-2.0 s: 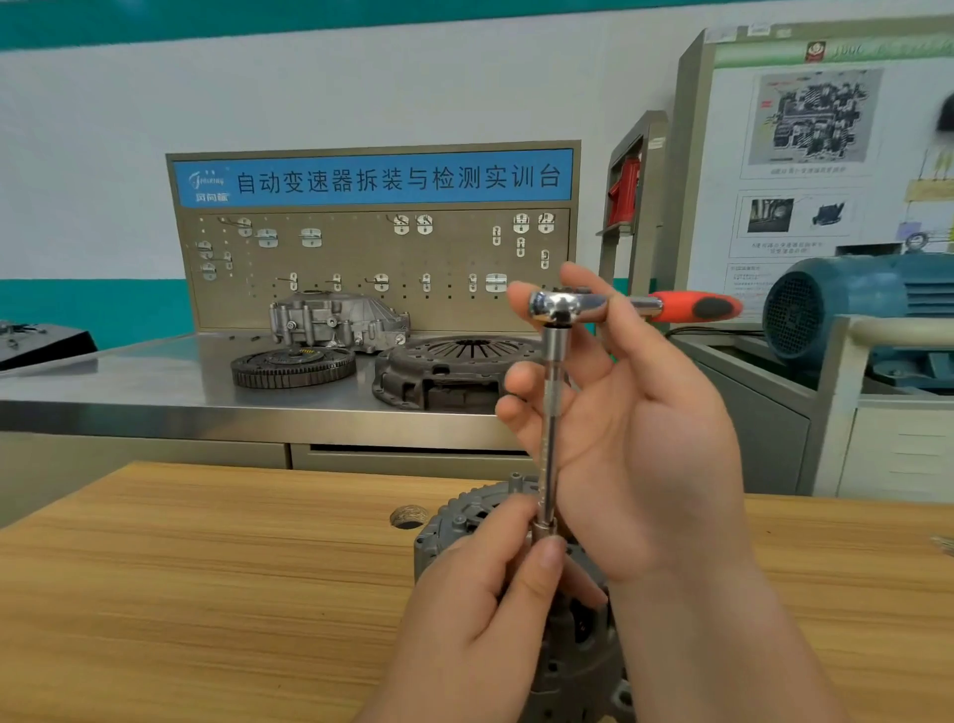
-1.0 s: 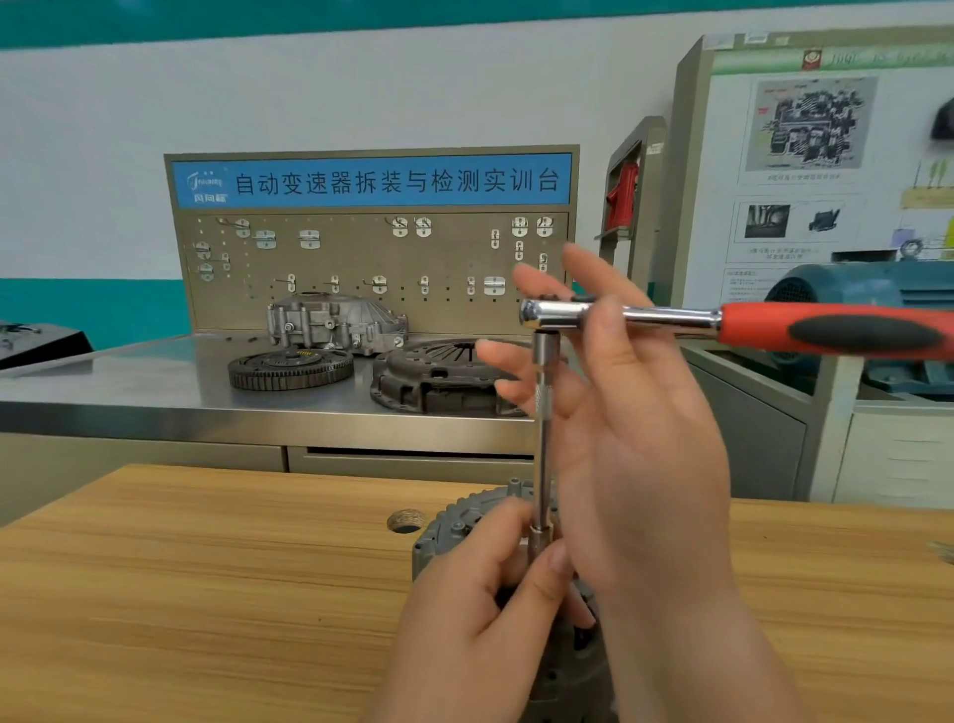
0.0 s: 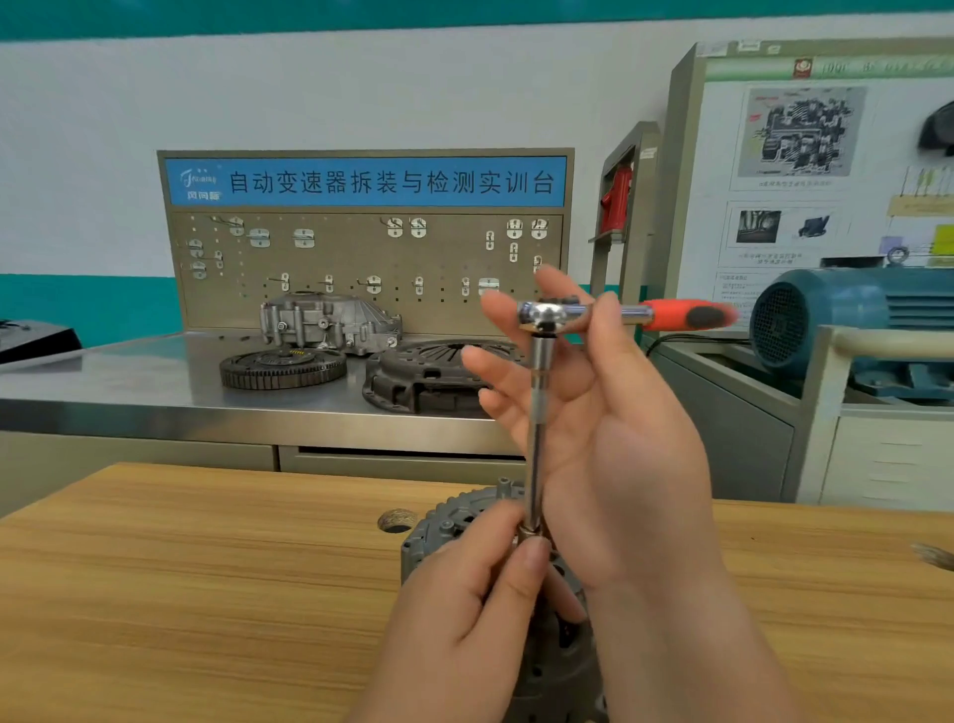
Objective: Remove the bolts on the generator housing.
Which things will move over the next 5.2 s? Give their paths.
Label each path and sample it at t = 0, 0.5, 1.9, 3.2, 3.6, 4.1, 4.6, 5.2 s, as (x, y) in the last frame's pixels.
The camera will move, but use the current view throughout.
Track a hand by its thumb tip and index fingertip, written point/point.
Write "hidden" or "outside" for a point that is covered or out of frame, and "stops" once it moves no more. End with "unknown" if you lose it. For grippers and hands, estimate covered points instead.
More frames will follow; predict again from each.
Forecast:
red-handled ratchet wrench with extension and socket: (550, 316) (552, 313) (549, 317) (501, 319) (529, 313) (515, 319) (517, 321) (545, 314)
left hand: (553, 555)/(579, 522) (553, 562)/(583, 504) (559, 562)/(585, 515) (555, 563)/(567, 505) (559, 559)/(577, 513) (555, 566)/(575, 515) (551, 571)/(578, 512) (568, 539)/(575, 521)
right hand: (595, 291)/(525, 271) (601, 297)/(531, 275) (601, 301)/(522, 273) (526, 318)/(487, 262) (542, 313)/(511, 256) (553, 318)/(502, 273) (567, 311)/(511, 265) (577, 292)/(513, 275)

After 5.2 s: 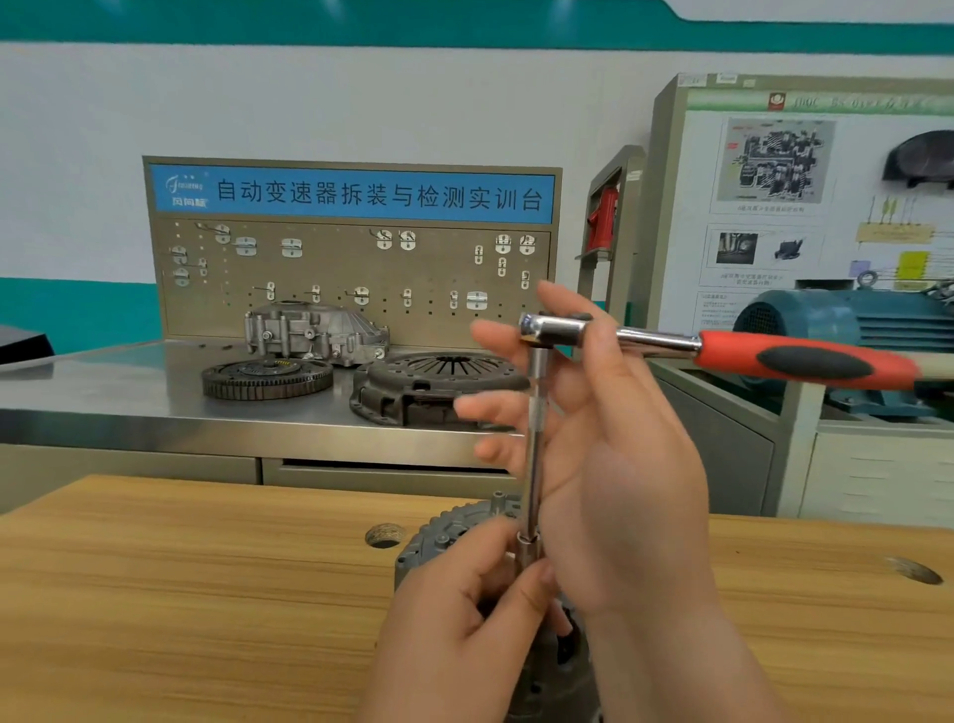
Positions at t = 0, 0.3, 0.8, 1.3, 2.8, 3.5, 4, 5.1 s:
red-handled ratchet wrench with extension and socket: (549, 329) (549, 326) (436, 278) (449, 276) (513, 272) (466, 287) (529, 341) (514, 371)
gray metal generator (alternator): (507, 631) (507, 631) (507, 631) (507, 631) (524, 649) (522, 669) (509, 663) (509, 663)
long thin housing bolt: hidden hidden hidden (573, 546) outside stops
left hand: (569, 553)/(576, 535) (554, 574)/(582, 537) (482, 495)/(505, 537) (478, 514)/(509, 542) (462, 514)/(506, 524) (473, 526)/(515, 558) (532, 560)/(558, 556) (537, 572)/(565, 572)
right hand: (584, 309)/(519, 291) (584, 314)/(489, 334) (499, 550)/(509, 562) (582, 484)/(578, 502) (598, 670)/(580, 585) outside/(422, 709) (610, 309)/(537, 294) (536, 357)/(488, 349)

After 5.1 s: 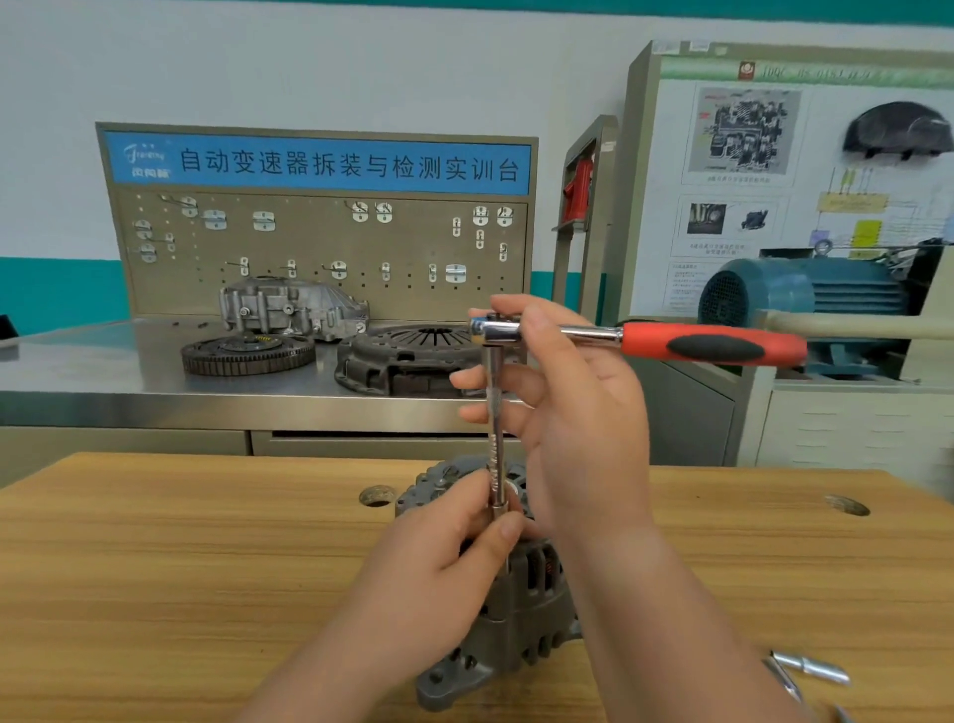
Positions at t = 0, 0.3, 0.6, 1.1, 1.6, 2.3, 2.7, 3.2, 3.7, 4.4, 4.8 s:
red-handled ratchet wrench with extension and socket: (499, 329) (505, 329) (527, 330) (535, 331) (539, 332) (530, 330) (531, 332) (537, 333) (515, 332) stops
left hand: (521, 502)/(545, 501) (508, 498)/(540, 512) (541, 516)/(543, 515) (565, 541)/(546, 538) (566, 559)/(544, 527) (552, 521)/(545, 525) (538, 577)/(563, 508) (531, 582)/(552, 520) (520, 538)/(524, 538) (524, 527)/(496, 544) (528, 525)/(509, 533)
right hand: (519, 314)/(477, 308) (527, 306)/(484, 315) (567, 298)/(512, 317) (530, 301)/(533, 324) (502, 295)/(524, 326) (530, 272)/(500, 339) (512, 317)/(524, 352) (467, 331)/(492, 361) (504, 286)/(483, 327) (538, 300)/(451, 335) (550, 315)/(512, 282)

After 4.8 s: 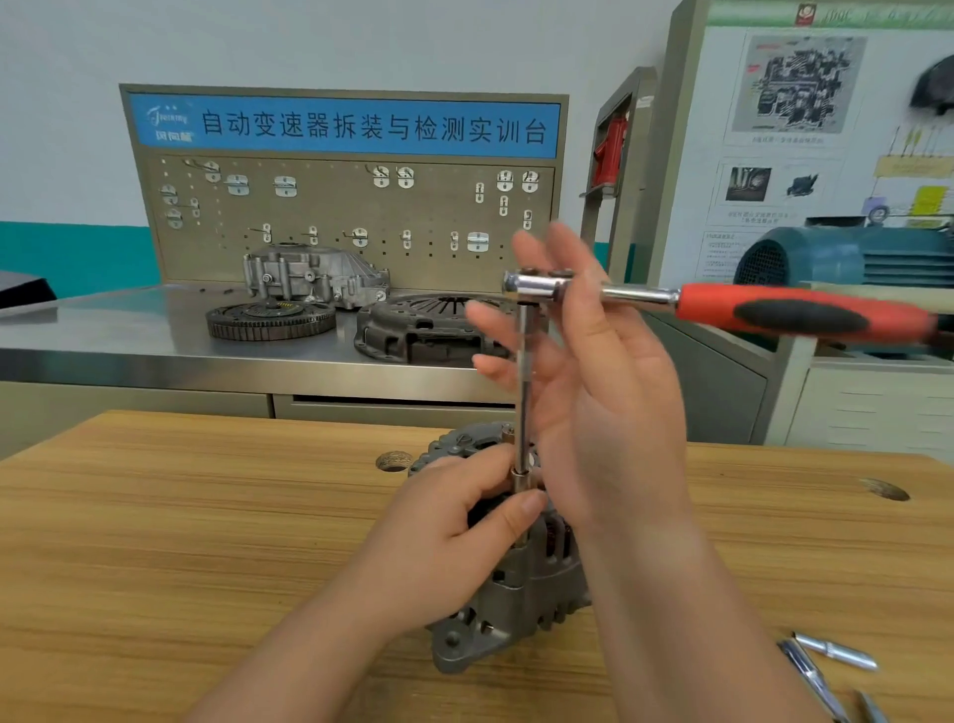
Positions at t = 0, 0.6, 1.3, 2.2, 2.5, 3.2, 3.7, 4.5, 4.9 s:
red-handled ratchet wrench with extension and socket: (535, 286) (576, 292) (539, 285) (531, 283) (564, 290) (527, 284) (542, 284) (531, 284) (550, 286)
left hand: (543, 494)/(523, 501) (546, 485)/(532, 507) (548, 491)/(523, 507) (539, 488)/(538, 504) (549, 489)/(554, 511) (557, 492)/(553, 493) (557, 490)/(566, 511) (546, 481)/(539, 513) (544, 482)/(565, 486)
right hand: (575, 267)/(534, 231) (615, 277)/(538, 244) (560, 283)/(540, 234) (568, 275)/(538, 234) (608, 272)/(535, 240) (570, 273)/(532, 231) (590, 270)/(546, 229) (563, 285)/(550, 240) (599, 269)/(559, 232)

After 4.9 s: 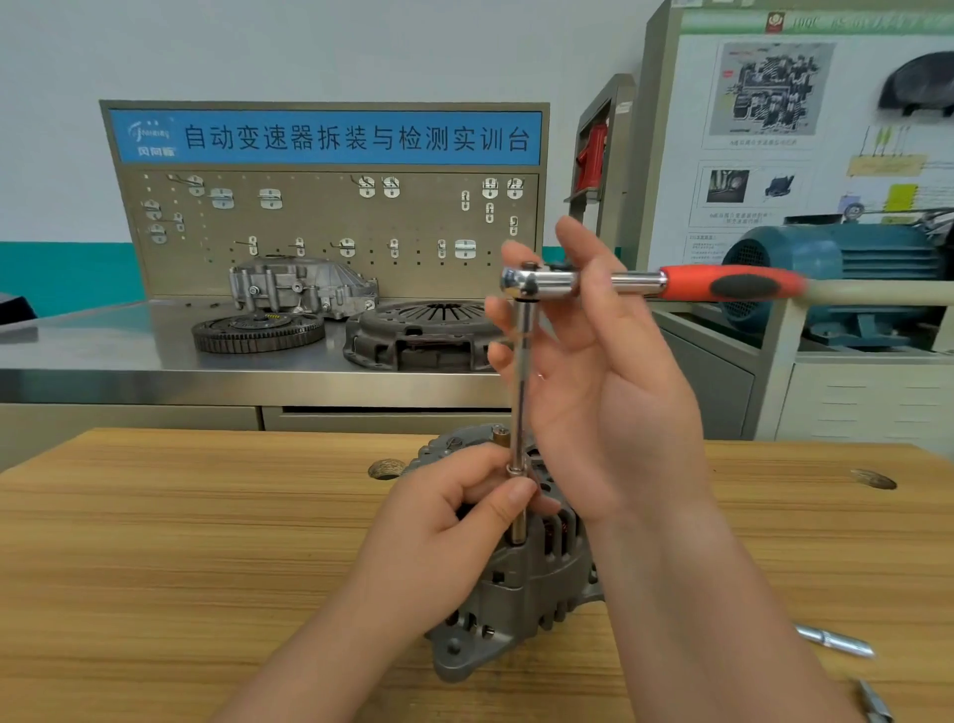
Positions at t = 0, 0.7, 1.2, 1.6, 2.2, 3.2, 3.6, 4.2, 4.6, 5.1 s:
red-handled ratchet wrench with extension and socket: (534, 282) (536, 279) (569, 282) (527, 284) (558, 281) (530, 278) (555, 280) (529, 277) stops
right hand: (580, 262)/(539, 227) (581, 265)/(538, 227) (614, 266)/(537, 233) (578, 257)/(517, 223) (602, 261)/(538, 228) (566, 262)/(538, 216) (603, 259)/(535, 222) (557, 267)/(528, 221) (573, 254)/(527, 215) (559, 264)/(529, 214)

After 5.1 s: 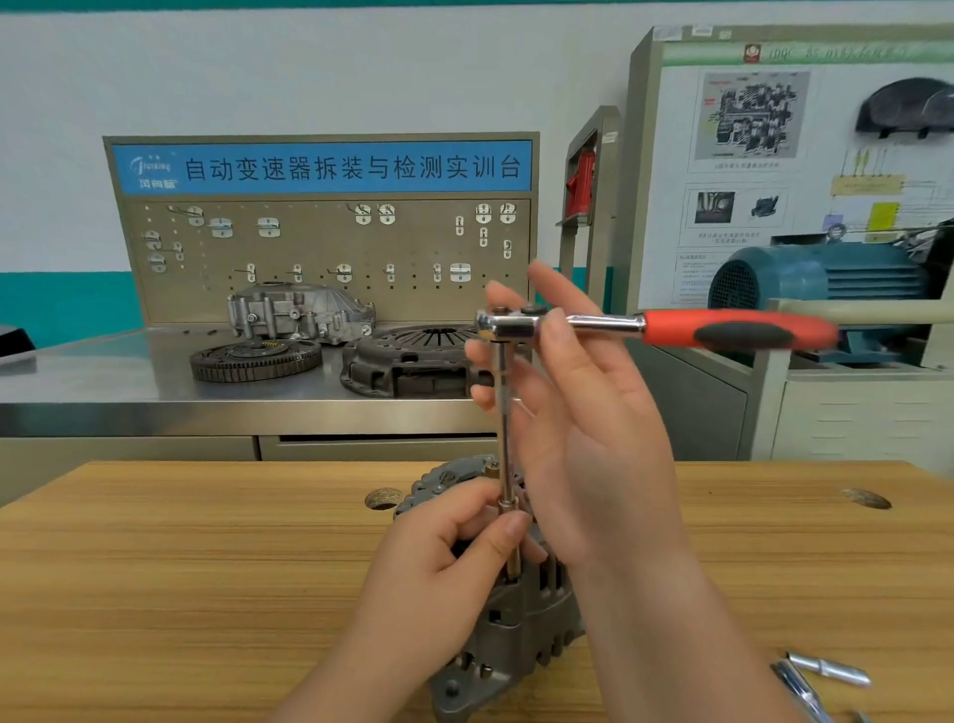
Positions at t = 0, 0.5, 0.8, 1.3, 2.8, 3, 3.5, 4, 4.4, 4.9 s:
red-handled ratchet wrench with extension and socket: (508, 325) (502, 325) (511, 331) (526, 322) (502, 323) (521, 323) (527, 325) (542, 322) (528, 321) (521, 327)
right hand: (539, 316)/(510, 270) (523, 327)/(498, 270) (558, 317)/(497, 265) (571, 313)/(525, 270) (525, 324)/(505, 273) (572, 307)/(505, 282) (571, 302)/(499, 286) (586, 306)/(513, 280) (569, 303)/(520, 275) (567, 307)/(509, 273)

